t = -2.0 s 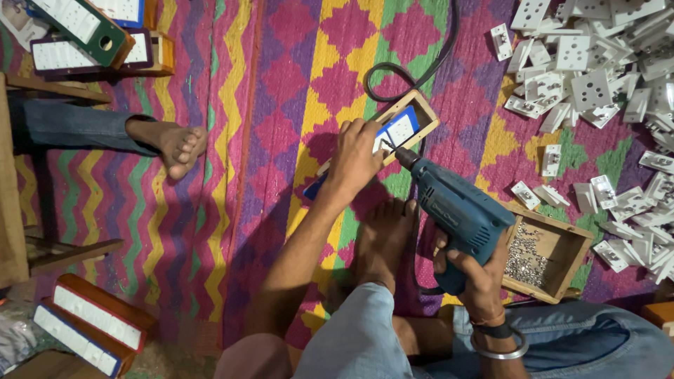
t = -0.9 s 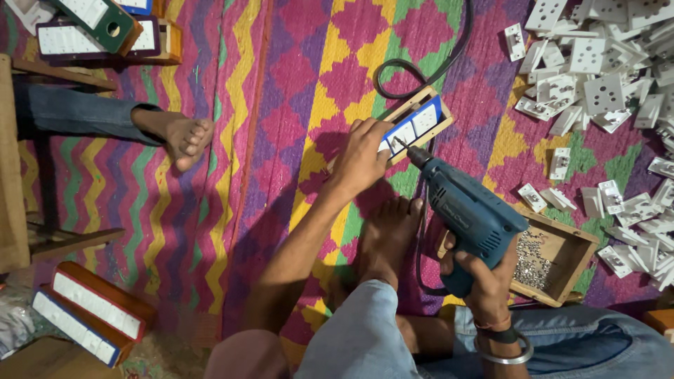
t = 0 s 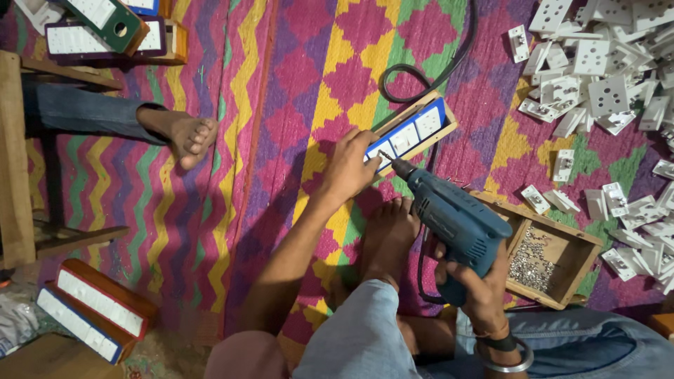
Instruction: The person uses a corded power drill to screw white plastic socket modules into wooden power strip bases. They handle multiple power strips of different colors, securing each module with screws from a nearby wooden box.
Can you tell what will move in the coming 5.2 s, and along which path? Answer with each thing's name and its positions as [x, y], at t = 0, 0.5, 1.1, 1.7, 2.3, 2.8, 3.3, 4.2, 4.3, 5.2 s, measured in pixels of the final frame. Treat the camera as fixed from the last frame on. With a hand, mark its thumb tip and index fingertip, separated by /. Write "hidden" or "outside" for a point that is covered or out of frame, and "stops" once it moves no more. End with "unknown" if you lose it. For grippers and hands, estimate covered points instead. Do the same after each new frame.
teal corded power drill: [458, 222] [445, 231] [420, 232] [593, 195] [575, 181] [600, 190] [625, 199] [647, 211] [648, 214] [613, 213]
blue-topped wooden power strip: [398, 141] [392, 148] [392, 144] [388, 138] [64, 3] [59, 37] [88, 14] stops
orange-topped wooden power strip: hidden hidden hidden hidden outside outside outside [366, 145] [381, 149] [428, 114]
left hand: [376, 158]/[374, 139] [361, 172]/[360, 149] [359, 168]/[357, 150] [390, 177]/[369, 128] [133, 16]/[51, 2] [111, 52]/[60, 52] outside [383, 166]/[383, 109] [396, 168]/[393, 113] [458, 122]/[443, 80]
right hand: [452, 262]/[464, 222] [443, 275]/[457, 235] [424, 274]/[449, 220] [554, 222]/[559, 185] [369, 230]/[375, 210] [400, 228]/[412, 211] [593, 239]/[602, 219] [612, 250]/[628, 213] [613, 255]/[637, 216] [574, 255]/[589, 220]

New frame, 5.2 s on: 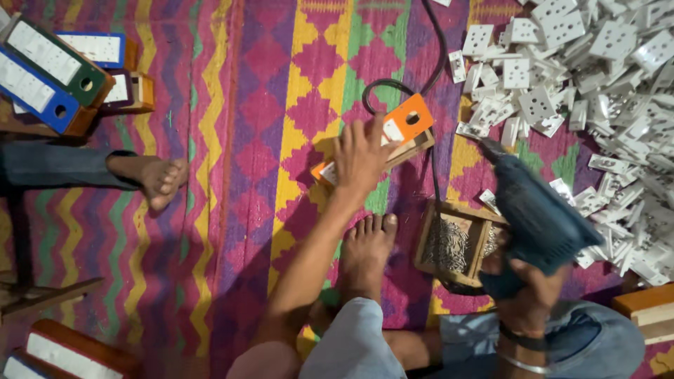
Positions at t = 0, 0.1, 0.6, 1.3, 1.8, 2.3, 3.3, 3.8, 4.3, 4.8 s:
teal corded power drill: [539, 217] [501, 215] [455, 212] [448, 216] [433, 222] [416, 233] [412, 239] [388, 240] [389, 239] [379, 241]
left hand: [402, 147]/[381, 112] [391, 149]/[376, 122] [383, 141]/[382, 122] [368, 153]/[373, 126] [365, 155]/[364, 138] [351, 167]/[349, 150] [347, 179]/[343, 161] [324, 181]/[321, 162] [331, 181]/[328, 165] [331, 179]/[328, 162]
right hand: [514, 259]/[523, 225] [483, 257]/[499, 222] [442, 253]/[461, 220] [433, 260]/[456, 223] [421, 263]/[449, 217] [412, 277]/[437, 228] [407, 279]/[431, 233] [393, 284]/[414, 230] [391, 282]/[413, 228] [385, 281]/[403, 228]

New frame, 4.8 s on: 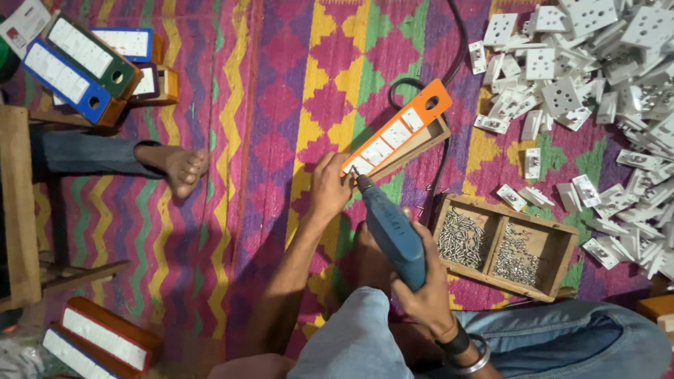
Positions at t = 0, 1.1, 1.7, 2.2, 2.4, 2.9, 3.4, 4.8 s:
teal corded power drill: [395, 234] [535, 211] [482, 202] [479, 201] [479, 203] [476, 198] [469, 215] [460, 228]
orange-topped wooden power strip: [395, 136] [375, 151] [387, 152] [381, 150] [381, 147] [383, 145] [391, 146] [397, 148]
left hand: [350, 173]/[348, 156] [332, 173]/[327, 163] [403, 143]/[403, 119] [405, 139]/[405, 122] [405, 139]/[406, 121] [404, 139]/[408, 117] [393, 150]/[395, 131] [373, 162]/[383, 137]
right hand: [400, 274]/[420, 222] [513, 249]/[527, 218] [470, 240]/[486, 202] [468, 239]/[486, 206] [467, 240]/[486, 205] [467, 240]/[488, 203] [459, 256]/[472, 219] [450, 267]/[464, 227]

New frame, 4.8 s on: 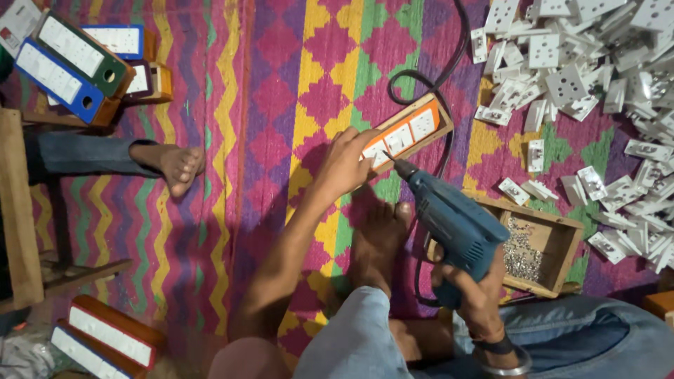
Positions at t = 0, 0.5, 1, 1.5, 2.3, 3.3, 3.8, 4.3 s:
teal corded power drill: [457, 224] [450, 215] [440, 221] [428, 227] [604, 193] [604, 174] [617, 184] [643, 222]
orange-topped wooden power strip: [393, 142] [398, 134] [395, 135] [401, 132] [404, 143] [376, 116] [197, 28] [209, 50]
left hand: [369, 157]/[378, 131] [371, 153]/[372, 134] [366, 164]/[367, 135] [365, 163]/[361, 141] [376, 138]/[370, 126] [378, 161]/[348, 122] [245, 50]/[196, 40] [270, 63]/[235, 42]
right hand: [446, 264]/[461, 223] [441, 259]/[455, 223] [431, 267]/[463, 212] [426, 272]/[448, 223] [589, 229]/[618, 198] [557, 196]/[560, 178] [558, 200]/[564, 172] [613, 255]/[624, 229]

